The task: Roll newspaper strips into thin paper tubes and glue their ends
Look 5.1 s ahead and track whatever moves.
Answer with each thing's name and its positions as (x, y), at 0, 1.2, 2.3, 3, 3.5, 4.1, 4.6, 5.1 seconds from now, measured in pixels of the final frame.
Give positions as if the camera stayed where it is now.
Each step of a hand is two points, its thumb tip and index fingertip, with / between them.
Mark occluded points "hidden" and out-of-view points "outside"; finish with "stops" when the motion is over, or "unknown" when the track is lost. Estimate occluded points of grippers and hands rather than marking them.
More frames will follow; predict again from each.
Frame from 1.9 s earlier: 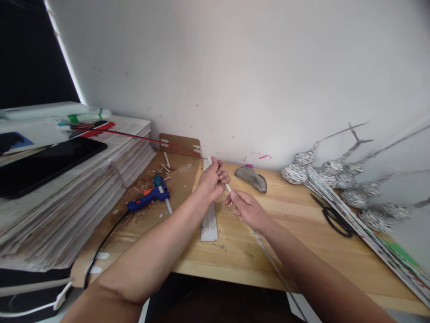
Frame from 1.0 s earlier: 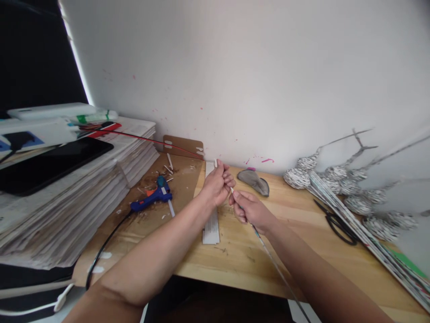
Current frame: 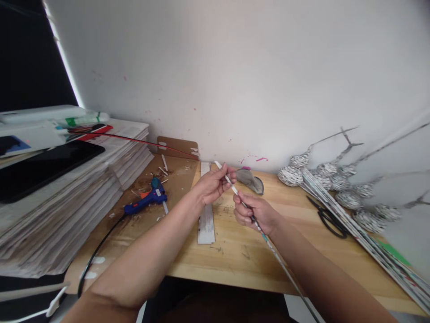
rolled newspaper tube: (263, 235) (263, 268) (282, 236) (279, 255) (251, 270) (248, 278) (248, 288) (241, 291)
left hand: (227, 165)/(232, 171) (248, 216)/(247, 208) (269, 175)/(262, 172) (250, 219)/(236, 208) (222, 220)/(219, 217) (196, 219)/(196, 221) (189, 224)/(193, 223) (184, 227)/(186, 228)
right hand: (239, 191)/(238, 202) (235, 203)/(234, 205) (265, 207)/(267, 215) (235, 206)/(241, 210) (210, 211)/(218, 216) (208, 234)/(208, 235) (204, 248)/(210, 251) (203, 245)/(201, 260)

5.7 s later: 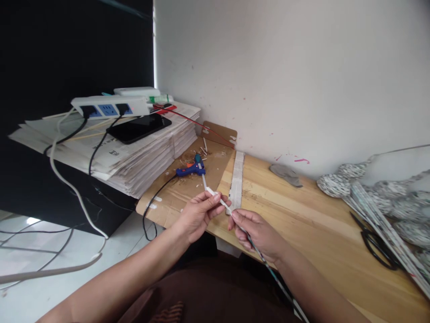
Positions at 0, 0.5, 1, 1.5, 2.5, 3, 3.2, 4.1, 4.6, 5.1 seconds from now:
rolled newspaper tube: (258, 252) (256, 255) (257, 252) (258, 257) (240, 243) (224, 236) (217, 236) (209, 223) (214, 222) (213, 223)
blue hot glue gun: (194, 168) (194, 168) (194, 168) (194, 168) (194, 168) (192, 168) (193, 166) (221, 160) (225, 177) (227, 181)
left hand: (220, 196)/(220, 197) (220, 199)/(222, 198) (217, 199)/(220, 195) (215, 198)/(215, 197) (210, 198)/(209, 197) (188, 196)/(186, 194) (178, 197)/(177, 195) (170, 180)/(168, 176) (183, 174)/(182, 172) (183, 176)/(185, 173)
right hand: (234, 210)/(230, 227) (229, 209)/(227, 224) (229, 213)/(226, 226) (227, 212)/(222, 225) (209, 191)/(210, 192) (187, 171)/(186, 169) (177, 166)/(180, 168) (214, 170)/(218, 172) (214, 193)/(211, 184) (215, 198)/(214, 192)

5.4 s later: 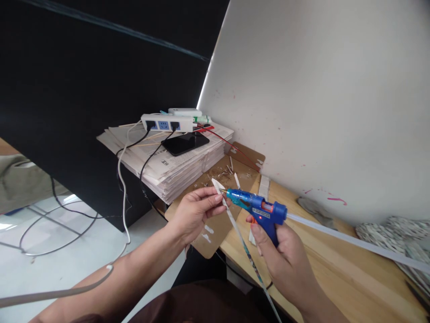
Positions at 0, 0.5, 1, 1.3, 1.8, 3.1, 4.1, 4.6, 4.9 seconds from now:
rolled newspaper tube: (248, 254) (246, 253) (245, 252) (243, 252) (241, 251) (263, 279) (296, 294) (290, 288) (279, 286)
blue hot glue gun: (263, 211) (263, 212) (261, 211) (261, 211) (260, 196) (221, 191) stops
left hand: (223, 197)/(222, 193) (222, 197)/(221, 194) (221, 197)/(221, 194) (221, 197)/(222, 194) (216, 198)/(215, 195) (225, 206)/(222, 203) (250, 228)/(244, 223) (240, 233)/(238, 220) (205, 225)/(203, 218)
right hand: (253, 226)/(249, 219) (253, 228)/(249, 225) (251, 226)/(248, 228) (250, 227)/(248, 222) (255, 205)/(251, 209) (236, 224)/(236, 227) (265, 250)/(264, 265) (253, 251)/(251, 252) (240, 251)/(238, 257)

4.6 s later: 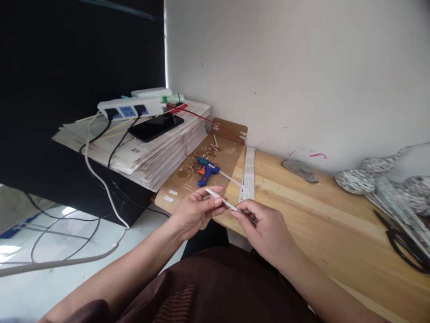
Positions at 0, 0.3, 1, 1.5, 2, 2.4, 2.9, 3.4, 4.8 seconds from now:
rolled newspaper tube: (269, 235) (261, 236) (250, 208) (249, 198) (271, 219) (275, 222) (277, 228) (277, 244) (334, 252)
left hand: (221, 200)/(221, 191) (189, 202)/(188, 196) (173, 197)/(178, 195) (177, 197)/(179, 199) (196, 208)/(200, 206) (198, 209)/(201, 208) (201, 207)/(202, 209) (199, 197)/(204, 196) (278, 192)/(273, 192)
right hand: (236, 213)/(235, 215) (226, 216)/(226, 221) (196, 200)/(199, 202) (207, 202)/(198, 199) (227, 215)/(216, 212) (224, 216)/(217, 215) (226, 221)/(216, 215) (237, 219)/(230, 217) (334, 249)/(319, 251)

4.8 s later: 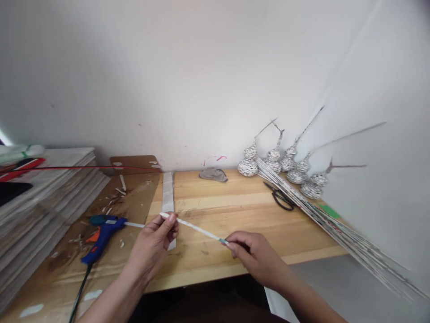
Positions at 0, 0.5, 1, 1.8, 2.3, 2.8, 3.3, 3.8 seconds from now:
rolled newspaper tube: (232, 245) (312, 199) hidden hidden hidden hidden hidden hidden
long newspaper strip: (168, 199) (168, 199) (168, 199) (168, 199) (168, 199) (168, 199) (168, 205) (165, 209)
left hand: (177, 217)/(178, 217) (177, 233)/(176, 233) (173, 247)/(171, 245) (175, 254)/(174, 248) (165, 244)/(169, 238) (170, 249)/(173, 241) (164, 243)/(166, 243) (160, 245)/(158, 248)
right hand: (231, 243)/(226, 250) (298, 186)/(293, 182) (285, 182)/(288, 178) (282, 188)/(281, 182) (277, 187)/(278, 179) (200, 233)/(197, 234) (174, 235)/(169, 224) (170, 240)/(164, 242)

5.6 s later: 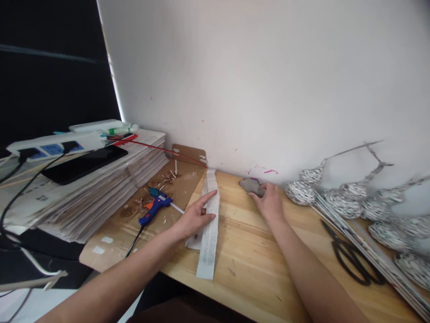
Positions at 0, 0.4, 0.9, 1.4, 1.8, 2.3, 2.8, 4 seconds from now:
long newspaper strip: (210, 223) (242, 220) (250, 219) (243, 217) (242, 219) (228, 224) (221, 253) (220, 247)
grey cloth: (252, 187) (274, 195) stops
left hand: (218, 215)/(220, 191) (243, 213)/(242, 208) (254, 190)/(256, 187) (253, 198)/(254, 197) (258, 199)/(255, 203) (247, 193)/(242, 194) (221, 175)/(219, 183) (214, 185)/(209, 186)
right hand: (252, 190)/(258, 189) (262, 194)/(260, 198) (276, 201)/(269, 202) (262, 201)/(259, 203) (251, 200)/(253, 205) (249, 202)/(247, 208) (248, 201)/(248, 205) (243, 210)/(246, 214)

